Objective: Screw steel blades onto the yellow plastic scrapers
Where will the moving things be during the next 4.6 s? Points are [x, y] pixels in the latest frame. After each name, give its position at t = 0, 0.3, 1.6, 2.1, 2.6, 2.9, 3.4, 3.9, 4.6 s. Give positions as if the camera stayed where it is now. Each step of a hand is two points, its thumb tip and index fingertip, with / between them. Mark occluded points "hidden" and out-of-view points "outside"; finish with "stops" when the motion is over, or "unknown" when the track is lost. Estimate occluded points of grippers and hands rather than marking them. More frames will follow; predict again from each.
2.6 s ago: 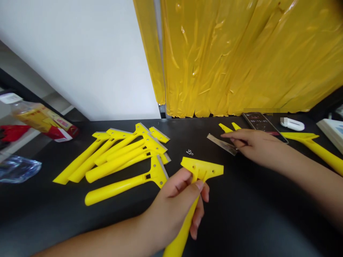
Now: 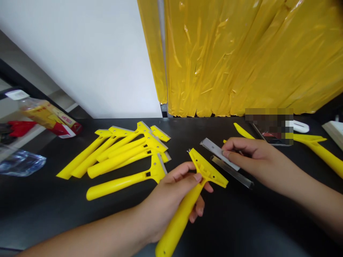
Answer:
yellow plastic scraper handle: [189, 201] [189, 202] [186, 215] [185, 216] [185, 218] [185, 219] [187, 221] [187, 214] [187, 213]
steel scraper blade: [219, 153] [216, 162] [212, 183] [212, 184] [212, 185] [205, 182] [216, 185] [215, 180] [212, 177]
yellow plastic clamp plate: [225, 141] [225, 141] [226, 142] [233, 146] [224, 182] [218, 186] [215, 194] [211, 186] [209, 183]
small screwdriver: hidden hidden hidden [238, 147] [253, 167] [239, 175] [231, 181] [235, 177] [235, 175]
left hand: [203, 171]/[207, 174] [204, 173]/[208, 176] [208, 180]/[203, 197] [209, 181]/[203, 199] [210, 182]/[205, 199] [209, 183]/[206, 199] [213, 182]/[210, 200] [205, 176]/[207, 195] [211, 183]/[205, 192]
right hand: [221, 153]/[224, 162] [217, 159]/[221, 169] [226, 149]/[221, 157] [237, 149]/[240, 149] [215, 175]/[228, 186] [208, 182]/[226, 192] [203, 195]/[225, 189] [209, 191]/[223, 194] [210, 182]/[217, 189]

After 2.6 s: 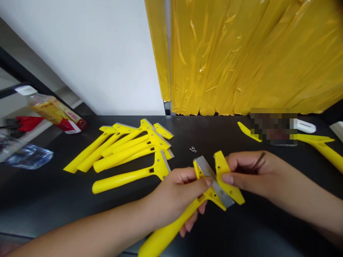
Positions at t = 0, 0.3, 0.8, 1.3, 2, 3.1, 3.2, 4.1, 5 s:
yellow plastic scraper handle: [188, 212] [188, 213] [190, 215] [190, 209] [189, 207] [190, 208] [190, 207] [197, 163] [167, 172]
steel scraper blade: [214, 181] [208, 179] [220, 182] [219, 176] [216, 174] [218, 175] [217, 174] [213, 165] [179, 132]
yellow plastic clamp plate: [228, 178] [221, 182] [218, 190] [214, 183] [212, 179] [213, 181] [212, 179] [212, 170] [178, 139]
small screwdriver: [257, 164] [242, 172] [234, 178] [238, 174] [238, 172] [241, 175] [239, 175] [237, 168] [232, 199]
left hand: [213, 179]/[208, 195] [212, 179]/[208, 195] [216, 178]/[212, 196] [208, 172]/[209, 191] [213, 180]/[208, 188] [212, 179]/[210, 187] [210, 177]/[209, 186] [190, 184]/[199, 169] [184, 143]/[187, 157]
right hand: [219, 172]/[230, 182] [211, 179]/[228, 189] [206, 191]/[228, 186] [211, 187]/[225, 191] [213, 178]/[219, 186] [216, 179]/[219, 187] [215, 178]/[218, 187] [213, 181]/[226, 194] [218, 178]/[194, 166]

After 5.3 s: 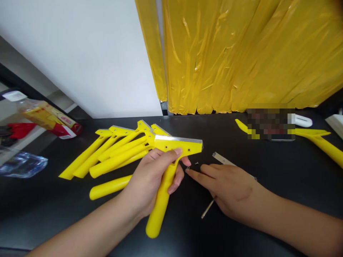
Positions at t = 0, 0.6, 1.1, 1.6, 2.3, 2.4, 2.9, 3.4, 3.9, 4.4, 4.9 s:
yellow plastic scraper handle: [166, 182] [179, 198] [177, 196] [177, 198] [167, 192] stops
steel scraper blade: [179, 139] [196, 155] [193, 153] [194, 154] [176, 143] stops
yellow plastic clamp plate: [178, 146] [195, 165] [193, 163] [194, 164] [176, 149] stops
small screwdriver: [211, 203] [239, 160] [240, 161] [243, 161] [228, 148] [224, 147] [229, 138] [225, 144] [223, 147] [223, 147] [226, 147]
left hand: [184, 147]/[190, 165] [196, 164]/[203, 188] [195, 163]/[198, 186] [196, 165]/[199, 179] [183, 152]/[182, 166] [183, 152]/[182, 165] [183, 150]/[181, 164] [182, 151]/[181, 162] [184, 152]/[182, 164] [184, 152]/[183, 165] [188, 154]/[182, 163]
right hand: [211, 185]/[188, 172] [207, 170]/[210, 176] [218, 162]/[220, 180] [217, 165]/[214, 178] [220, 154]/[217, 155] [219, 153]/[213, 149] [228, 143]/[226, 139] [226, 138]/[225, 142] [220, 137]/[223, 146] [218, 139]/[220, 148] [222, 138]/[223, 147]

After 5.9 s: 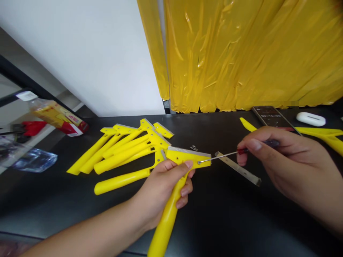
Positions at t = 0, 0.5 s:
right hand: [245, 144]/[240, 150] [244, 155]/[243, 160]

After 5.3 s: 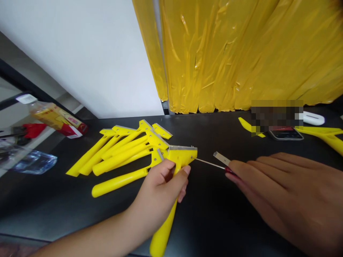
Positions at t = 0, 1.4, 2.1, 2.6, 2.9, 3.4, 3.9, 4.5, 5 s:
yellow plastic scraper handle: [173, 202] [166, 182] [196, 215] [192, 207] [190, 205] [178, 191] [168, 172] stops
steel scraper blade: [183, 148] [175, 137] [233, 185] [224, 177] [224, 177] [207, 156] [181, 130] [182, 132] [184, 134]
yellow plastic clamp plate: [182, 156] [175, 145] [226, 194] [219, 186] [218, 186] [203, 164] [181, 138] [181, 140] [183, 141]
small screwdriver: [227, 169] [213, 179] [249, 160] [247, 156] [249, 158] [238, 157] [224, 148] [218, 164] [214, 164]
small silver screw: [192, 157] [187, 146] [236, 208] [228, 198] [227, 198] [212, 172] [191, 142] [191, 142] [193, 144]
left hand: [195, 167]/[184, 181] [173, 147]/[179, 149] [220, 193]/[220, 203] [213, 186]/[211, 193] [210, 181]/[207, 183] [200, 166]/[195, 170] [178, 142]/[171, 144] [178, 143]/[172, 146] [178, 144]/[175, 147]
right hand: [241, 183]/[227, 175] [210, 163]/[197, 154] [211, 171]/[213, 182] [216, 171]/[203, 168] [215, 171]/[207, 175] [217, 156]/[210, 167] [218, 151]/[217, 143] [216, 171]/[205, 166] [213, 170]/[201, 164]

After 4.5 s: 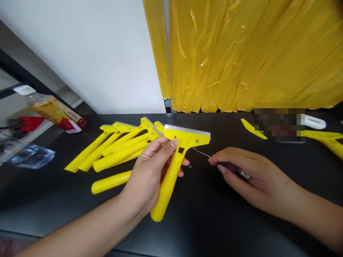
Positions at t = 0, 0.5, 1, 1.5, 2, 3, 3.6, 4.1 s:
yellow plastic scraper handle: [173, 171] [173, 173] [173, 175] [173, 179] [175, 177] [174, 177] [175, 180] [186, 204]
steel scraper blade: [188, 130] [189, 132] [189, 132] [191, 135] [193, 136] [194, 137] [194, 137] [220, 169]
yellow plastic clamp plate: [186, 138] [188, 140] [188, 140] [190, 143] [192, 144] [192, 145] [192, 145] [217, 178]
small screwdriver: [222, 163] [218, 163] [225, 164] [227, 161] [228, 154] [237, 146] [244, 151] hidden
small silver screw: [197, 141] [199, 143] [199, 143] [200, 146] [202, 149] [202, 149] [202, 149] [225, 187]
small silver screw: hidden hidden [199, 151] [201, 153] [203, 154] [208, 157] [211, 162] hidden
left hand: [184, 141]/[176, 144] [183, 142]/[179, 145] [183, 143]/[178, 145] [184, 145]/[180, 147] [184, 145]/[182, 148] [185, 145]/[182, 148] [184, 147]/[181, 149] [204, 169]/[204, 174]
right hand: [220, 170]/[209, 165] [216, 170]/[204, 163] [224, 170]/[212, 164] [224, 166]/[214, 161] [224, 158]/[216, 155] [233, 146]/[228, 147] [236, 151]/[232, 153] unknown

